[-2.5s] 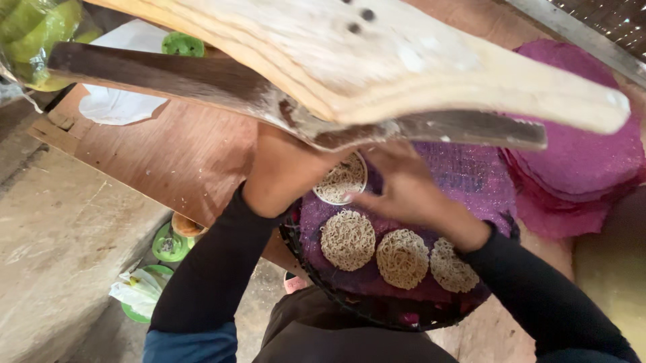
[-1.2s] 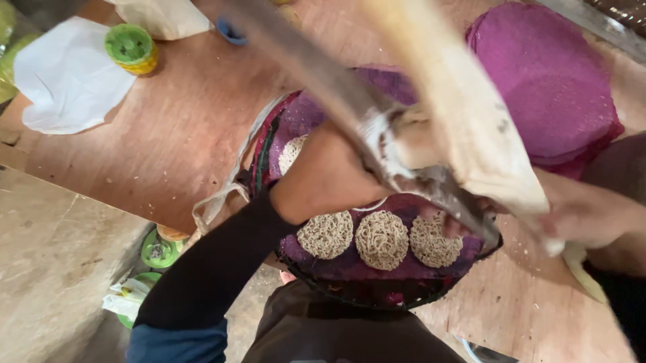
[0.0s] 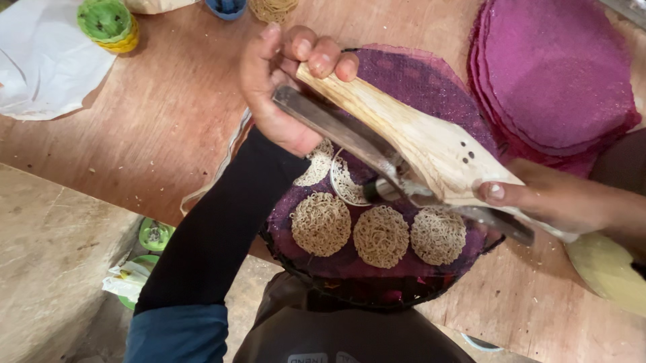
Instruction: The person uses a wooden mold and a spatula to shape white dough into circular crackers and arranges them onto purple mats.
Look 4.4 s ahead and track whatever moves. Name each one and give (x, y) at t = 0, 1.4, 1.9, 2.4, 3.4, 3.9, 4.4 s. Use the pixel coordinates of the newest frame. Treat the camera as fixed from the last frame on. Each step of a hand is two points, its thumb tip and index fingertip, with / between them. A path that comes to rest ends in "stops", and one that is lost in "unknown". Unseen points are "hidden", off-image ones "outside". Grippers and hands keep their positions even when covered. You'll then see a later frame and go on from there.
light wooden press plunger: (439, 151) (440, 125) (345, 88) (321, 86) outside outside outside
dark wooden press mold with metal barrel: (394, 173) (388, 127) (257, 92) (239, 90) outside outside outside
white plastic ring: (355, 178) (355, 178) (372, 170) (432, 164) (407, 145) stops
left hand: (266, 29)/(290, 59) (234, 29)/(338, 37) (373, 134)/(359, 94) (362, 130)/(346, 95) outside outside outside
right hand: (480, 193)/(479, 215) (476, 178)/(469, 168) (378, 194)/(382, 134) (419, 193)/(420, 145) outside outside outside

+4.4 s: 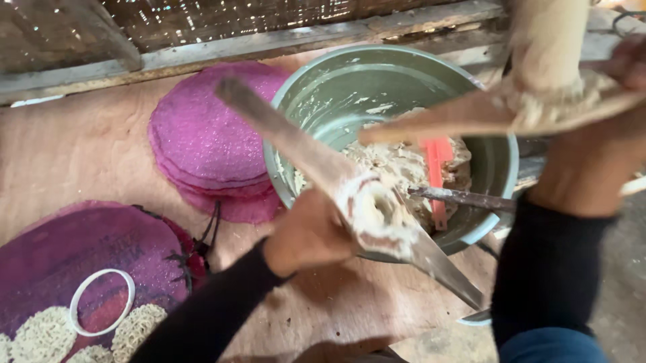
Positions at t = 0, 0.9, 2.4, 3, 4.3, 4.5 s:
light wooden press plunger: (540, 96) (323, 145) (339, 179) (230, 106) (213, 113) (213, 104)
dark wooden press mold with metal barrel: (373, 210) (277, 188) (222, 125) (189, 188) (273, 156) (283, 141)
metal spatula with brown handle: (469, 199) (470, 146) (453, 165) (463, 151) (393, 158) (436, 153)
left hand: (393, 250)/(395, 206) (300, 144)/(290, 134) (239, 120)/(244, 109) (137, 155)/(171, 119) (251, 137)/(214, 103) (258, 110)/(224, 113)
right hand: outside (494, 174)/(493, 162) (490, 161)/(470, 160) (448, 163)/(438, 150) (375, 168)/(370, 170) (396, 167)/(395, 165)

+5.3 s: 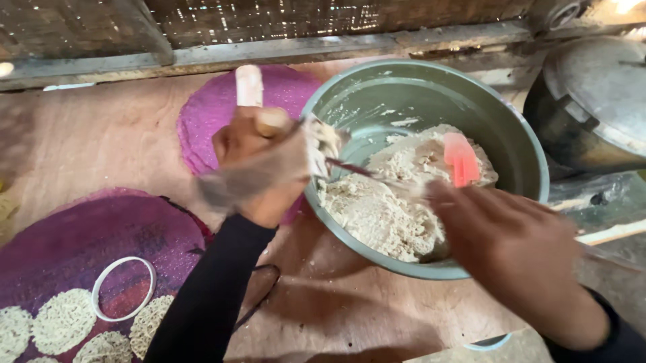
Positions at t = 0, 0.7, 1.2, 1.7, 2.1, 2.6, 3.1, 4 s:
light wooden press plunger: (257, 113) (275, 108) (173, 208) (203, 348) (165, 285) (79, 326) (66, 256) (110, 269)
dark wooden press mold with metal barrel: (303, 151) (333, 157) outside outside (78, 348) outside (49, 302) (96, 300)
metal spatula with brown handle: (434, 197) (497, 178) (453, 204) (405, 196) stops
left hand: (319, 148)/(300, 136) (333, 128)/(315, 133) outside/(56, 194) outside (112, 360)/(112, 323) outside/(84, 360) outside outside
right hand: (440, 199)/(433, 183) (392, 176)/(387, 156) (410, 207)/(414, 211) (187, 319)/(200, 278) (143, 329)/(188, 240) outside/(90, 290) (219, 240)/(241, 258) (190, 253)/(237, 277)

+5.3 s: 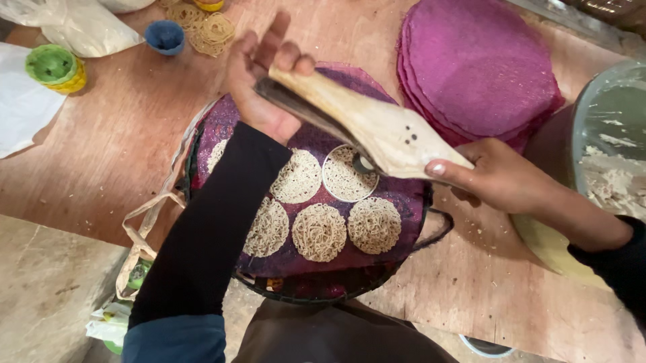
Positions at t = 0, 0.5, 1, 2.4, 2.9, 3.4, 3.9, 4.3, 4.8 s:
light wooden press plunger: (389, 136) (407, 123) (377, 106) (350, 96) (239, 60) (235, 91) outside outside outside
dark wooden press mold with metal barrel: (353, 146) (349, 128) (319, 120) (312, 127) (224, 123) (118, 126) (620, 140) outside outside
white plastic ring: (350, 173) (350, 173) (363, 175) (360, 178) (312, 134) (296, 116) (281, 97) stops
left hand: (247, 26)/(288, 20) (407, 167)/(407, 125) (390, 150)/(390, 117) (379, 142)/(373, 102) (325, 86)/(303, 40) (278, 121)/(260, 79) (600, 152)/(628, 114) outside outside
right hand: (428, 168)/(458, 195) (482, 168)/(442, 194) (391, 194)/(376, 181) (357, 207)/(363, 156) (302, 141)/(299, 105) (458, 1)/outside outside outside outside

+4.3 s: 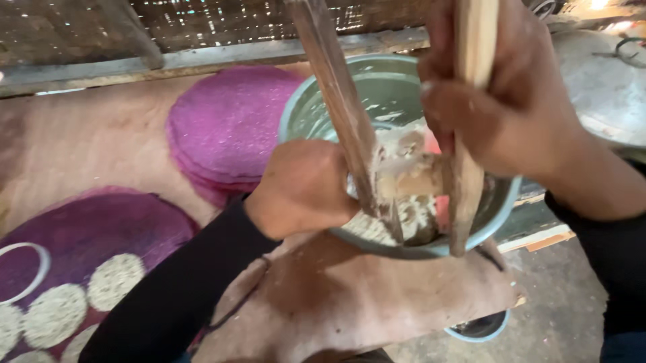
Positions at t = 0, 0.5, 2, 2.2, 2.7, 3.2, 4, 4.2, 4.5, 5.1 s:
light wooden press plunger: (464, 151) (552, 154) (283, 96) (287, 88) (281, 88) (296, 97) (292, 82) (269, 74) (274, 70) (272, 63)
dark wooden press mold with metal barrel: (368, 166) (389, 182) (308, 184) (322, 165) (342, 160) (355, 154) (346, 140) (330, 117) (349, 111) (342, 98)
metal spatula with brown handle: hidden hidden hidden (424, 202) (485, 210) (460, 181) (457, 161) (469, 144) (426, 173) (429, 179)
left hand: (352, 202)/(340, 186) (389, 224)/(414, 177) (307, 114)/(302, 87) (273, 88)/(263, 65) (338, 128)/(323, 124) (344, 127)/(350, 119) (354, 115)/(337, 112) (329, 91)/(279, 77) (331, 72)/(299, 78) (310, 69)/(277, 65)
right hand: (444, 94)/(450, 56) (584, 118)/outside (387, 193)/(378, 182) (394, 208)/(396, 203) (517, 215)/(508, 194) (445, 197)/(434, 167) (467, 185)/(468, 164) (495, 173)/(504, 157) (430, 202)/(434, 182) (441, 202)/(432, 186)

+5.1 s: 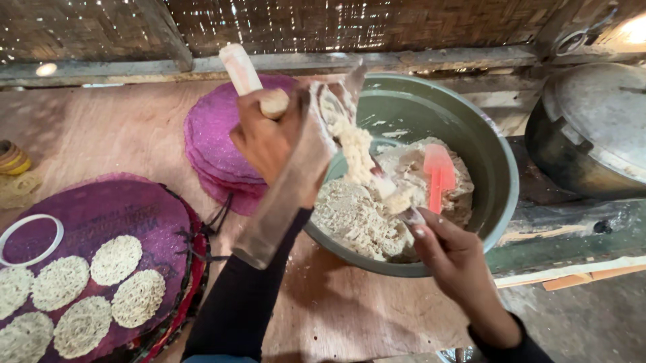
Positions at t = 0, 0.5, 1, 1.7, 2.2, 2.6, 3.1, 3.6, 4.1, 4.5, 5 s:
light wooden press plunger: (254, 93) (210, 192) (171, 233) outside outside (64, 247) (99, 220) (47, 198) (5, 208) outside outside
dark wooden press mold with metal barrel: (321, 126) outside outside outside outside (18, 283) (19, 272) (18, 228) outside outside outside
metal spatula with brown handle: (406, 207) (441, 238) (441, 238) (441, 238) (441, 238) (441, 238) hidden hidden hidden hidden hidden
left hand: (290, 99)/(259, 95) (80, 150)/(83, 137) outside outside outside (33, 305)/(38, 269) outside outside outside outside outside
right hand: (421, 230)/(415, 213) (389, 200)/(380, 185) (164, 229)/(149, 233) outside (247, 265)/(240, 274) (148, 289)/(135, 268) (111, 336)/(111, 315) (67, 287)/(76, 258) (33, 280)/(53, 250) (53, 223)/(83, 249) (41, 238)/(79, 266)

